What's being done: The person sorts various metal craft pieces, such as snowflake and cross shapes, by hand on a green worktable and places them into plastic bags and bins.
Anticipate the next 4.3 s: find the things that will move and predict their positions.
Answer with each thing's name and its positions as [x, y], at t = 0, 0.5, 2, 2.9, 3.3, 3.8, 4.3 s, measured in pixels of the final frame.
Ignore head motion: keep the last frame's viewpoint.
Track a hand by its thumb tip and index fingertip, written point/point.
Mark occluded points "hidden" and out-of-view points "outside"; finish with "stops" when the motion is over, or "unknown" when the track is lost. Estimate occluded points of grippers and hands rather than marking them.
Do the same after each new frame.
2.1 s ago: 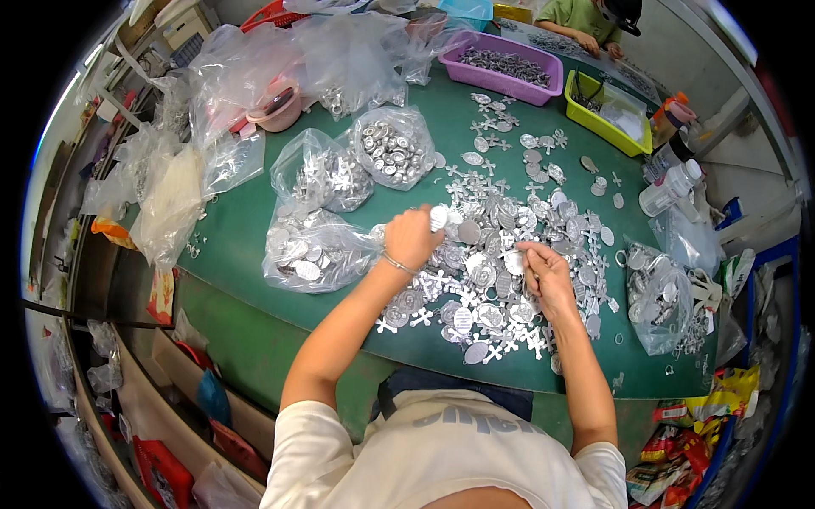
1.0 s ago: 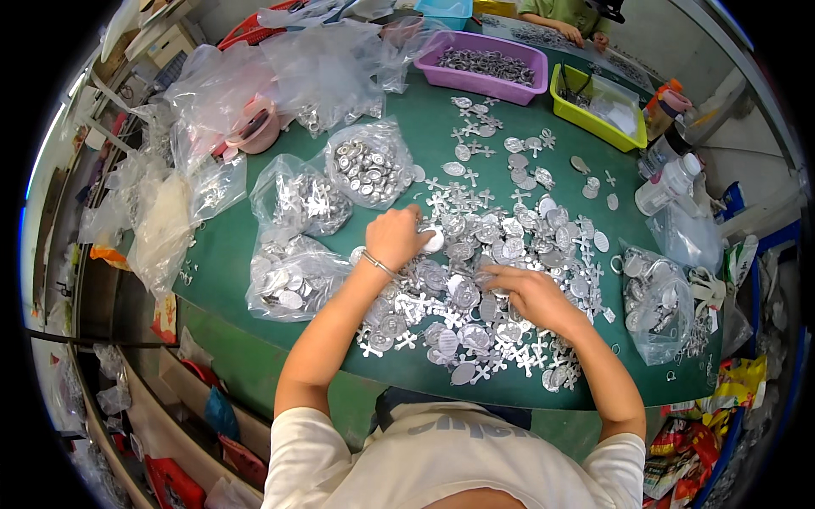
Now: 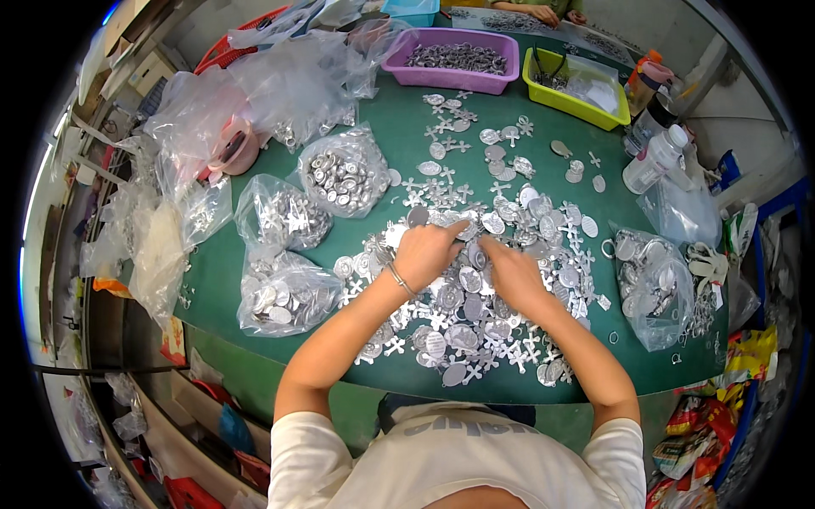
handful of small round metal charms: hidden hidden hidden hidden hidden [534, 226] [586, 239]
left hand: [459, 246]/[462, 226] [455, 222]/[458, 211] [476, 249]/[480, 234] [449, 220]/[452, 206] [476, 233]/[471, 220] [467, 217]/[472, 205] [475, 220]/[480, 210]
right hand: [502, 266]/[487, 240] [489, 307]/[465, 284] [498, 248]/[503, 237] [508, 234]/[512, 232] [495, 240]/[508, 236] [529, 190]/[517, 204] [578, 207]/[565, 214]

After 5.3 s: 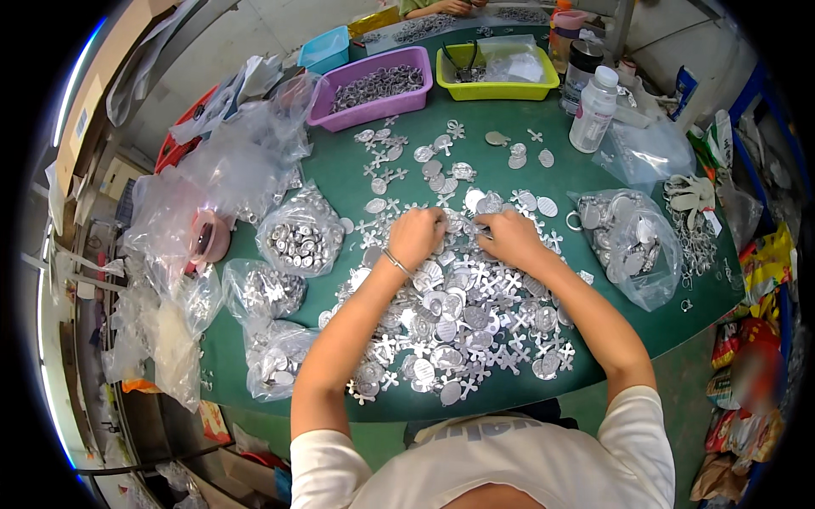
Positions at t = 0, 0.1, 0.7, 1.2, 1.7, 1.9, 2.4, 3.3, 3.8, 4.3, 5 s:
handful of small round metal charms: hidden hidden hidden hidden hidden hidden [552, 269] [583, 276] [573, 281] [563, 287] [565, 300]
left hand: [444, 229]/[445, 215] [448, 229]/[449, 214] [461, 229]/[455, 224] [473, 233]/[461, 229] [459, 221]/[450, 224] [458, 215]/[449, 215] [492, 241]/[492, 241] [508, 287]/[501, 263] [503, 325]/[504, 308] [469, 280]/[456, 264] [422, 268]/[409, 257]
right hand: [482, 235]/[481, 221] [481, 239]/[479, 225] [508, 217]/[505, 214] [561, 264]/[558, 249] [536, 289]/[532, 279] [521, 262]/[524, 255] [540, 243]/[530, 240] [567, 250]/[559, 248] [521, 251]/[527, 243] [552, 258]/[542, 267] [552, 274]/[541, 278]

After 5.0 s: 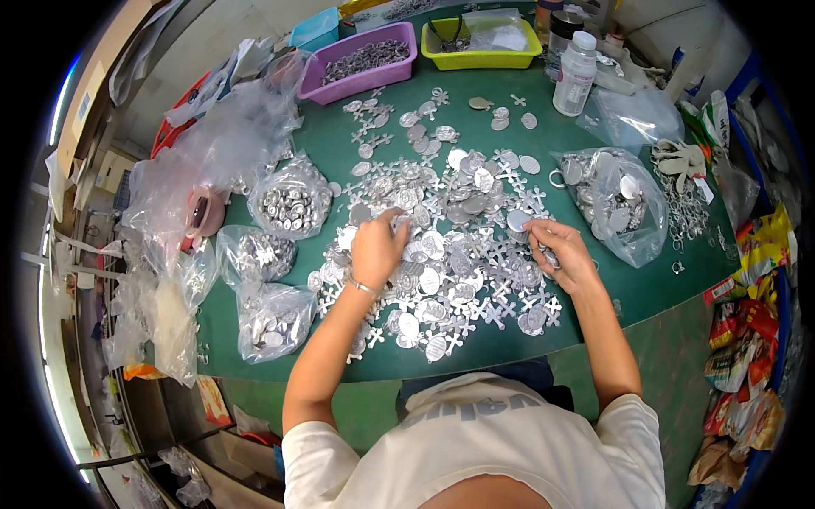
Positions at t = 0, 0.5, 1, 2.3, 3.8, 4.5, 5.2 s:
handful of small round metal charms: [549, 255] [523, 276] [536, 278] [539, 279] [497, 288] [512, 283] [513, 287]
left hand: [406, 226]/[394, 216] [433, 293]/[409, 260] [452, 285]/[445, 253] [468, 263]/[433, 237] [383, 336]/[350, 329] [436, 304]/[414, 278] [345, 265]/[352, 247]
right hand: [535, 228]/[524, 232] [508, 252]/[500, 258] [515, 249]/[508, 256] [520, 252]/[513, 258] [485, 265]/[477, 275] [496, 257]/[491, 265] [498, 259]/[491, 267]

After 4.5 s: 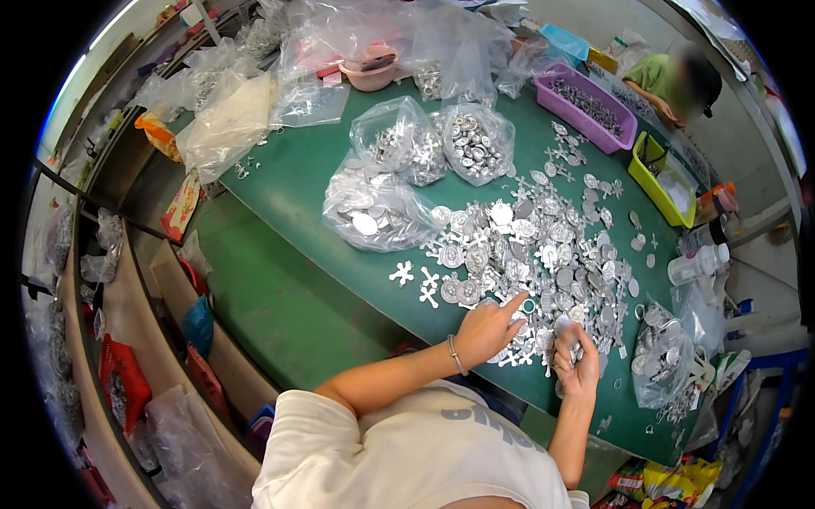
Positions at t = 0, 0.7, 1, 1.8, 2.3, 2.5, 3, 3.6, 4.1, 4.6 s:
handful of small round metal charms: [574, 351] [571, 354] [572, 352] [569, 349] [563, 344] [541, 312] [491, 173] hidden hidden hidden
bunch of silver rings: hidden hidden hidden hidden hidden [518, 276] [486, 243] [449, 207] [483, 265] [498, 352]
left hand: [518, 321]/[520, 288] [470, 227]/[486, 221] [446, 232]/[464, 217] [456, 266]/[465, 249] [476, 244]/[471, 236] [523, 279]/[525, 269] [454, 193]/[464, 194] [442, 183]/[466, 172] [483, 244]/[509, 246] [509, 330]/[520, 335]
right hand: [580, 326]/[572, 328] [577, 327]/[569, 328] [577, 327]/[571, 328] [577, 326]/[569, 327] [571, 315]/[561, 319] [556, 286]/[542, 290] [506, 156]/[495, 161] [487, 165]/[492, 156] [482, 278]/[491, 252] [534, 379]/[542, 367]

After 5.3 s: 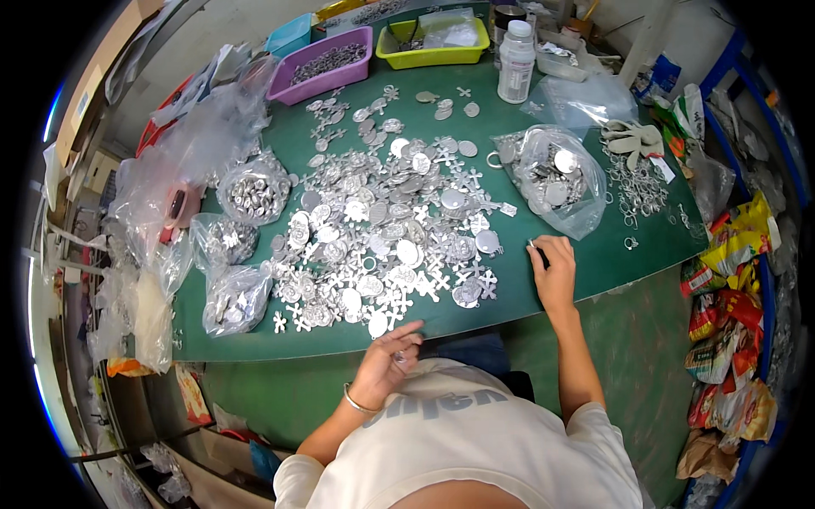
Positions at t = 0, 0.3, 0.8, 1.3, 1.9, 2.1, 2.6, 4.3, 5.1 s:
bunch of silver rings: [400, 359] [389, 341] [404, 336] [398, 341] hidden hidden hidden hidden hidden
silver ring with ornament: [630, 243] [630, 243] [630, 243] [631, 246] [632, 241] [626, 239] [519, 292] [490, 199] [493, 198]
left hand: [409, 342]/[419, 324] [396, 320]/[405, 304] [414, 316]/[428, 310] [409, 318]/[421, 313] [409, 319]/[421, 312] [412, 321]/[425, 314] [460, 334]/[467, 326] [368, 114]/[366, 114] [386, 94]/[380, 97]
right hand: [531, 251]/[535, 244] [524, 265]/[526, 255] [612, 254]/[607, 251] [624, 245]/[635, 243] [633, 238]/[638, 243] [629, 240]/[634, 241] [518, 292]/[518, 291] [476, 195]/[479, 199] [470, 208]/[474, 203]

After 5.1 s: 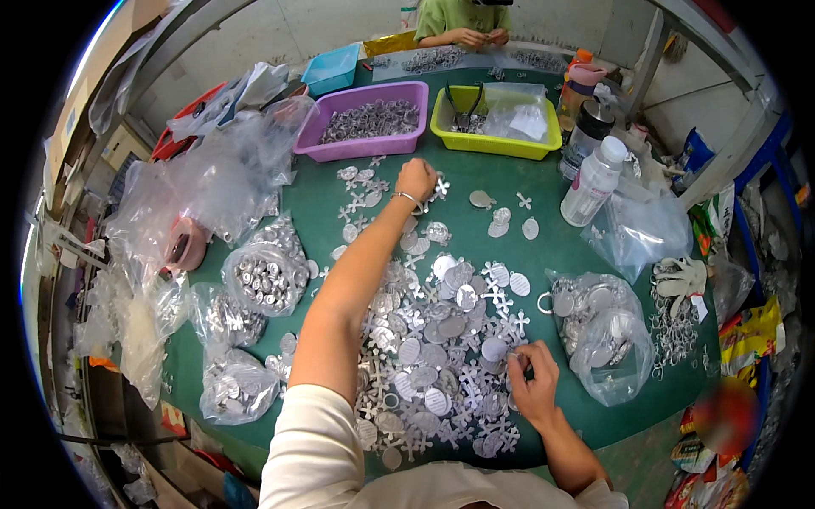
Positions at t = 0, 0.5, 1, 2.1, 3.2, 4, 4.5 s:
bunch of silver rings: hidden hidden [499, 418] [516, 447] [525, 457] [356, 435] [211, 462]
silver ring with ornament: [540, 355] [543, 357] [575, 421] [665, 377] hidden hidden hidden
left hand: [437, 175]/[429, 177] [431, 251]/[436, 256] [502, 402]/[523, 403] [539, 434]/[550, 423] [538, 440]/[553, 434] [347, 412]/[372, 408] [192, 431]/[212, 422]
right hand: [513, 359]/[518, 356] [529, 356]/[528, 356] [585, 413]/[577, 419] [664, 379]/[669, 374] [686, 373]/[686, 359] [440, 398]/[432, 391] [220, 480]/[199, 444]

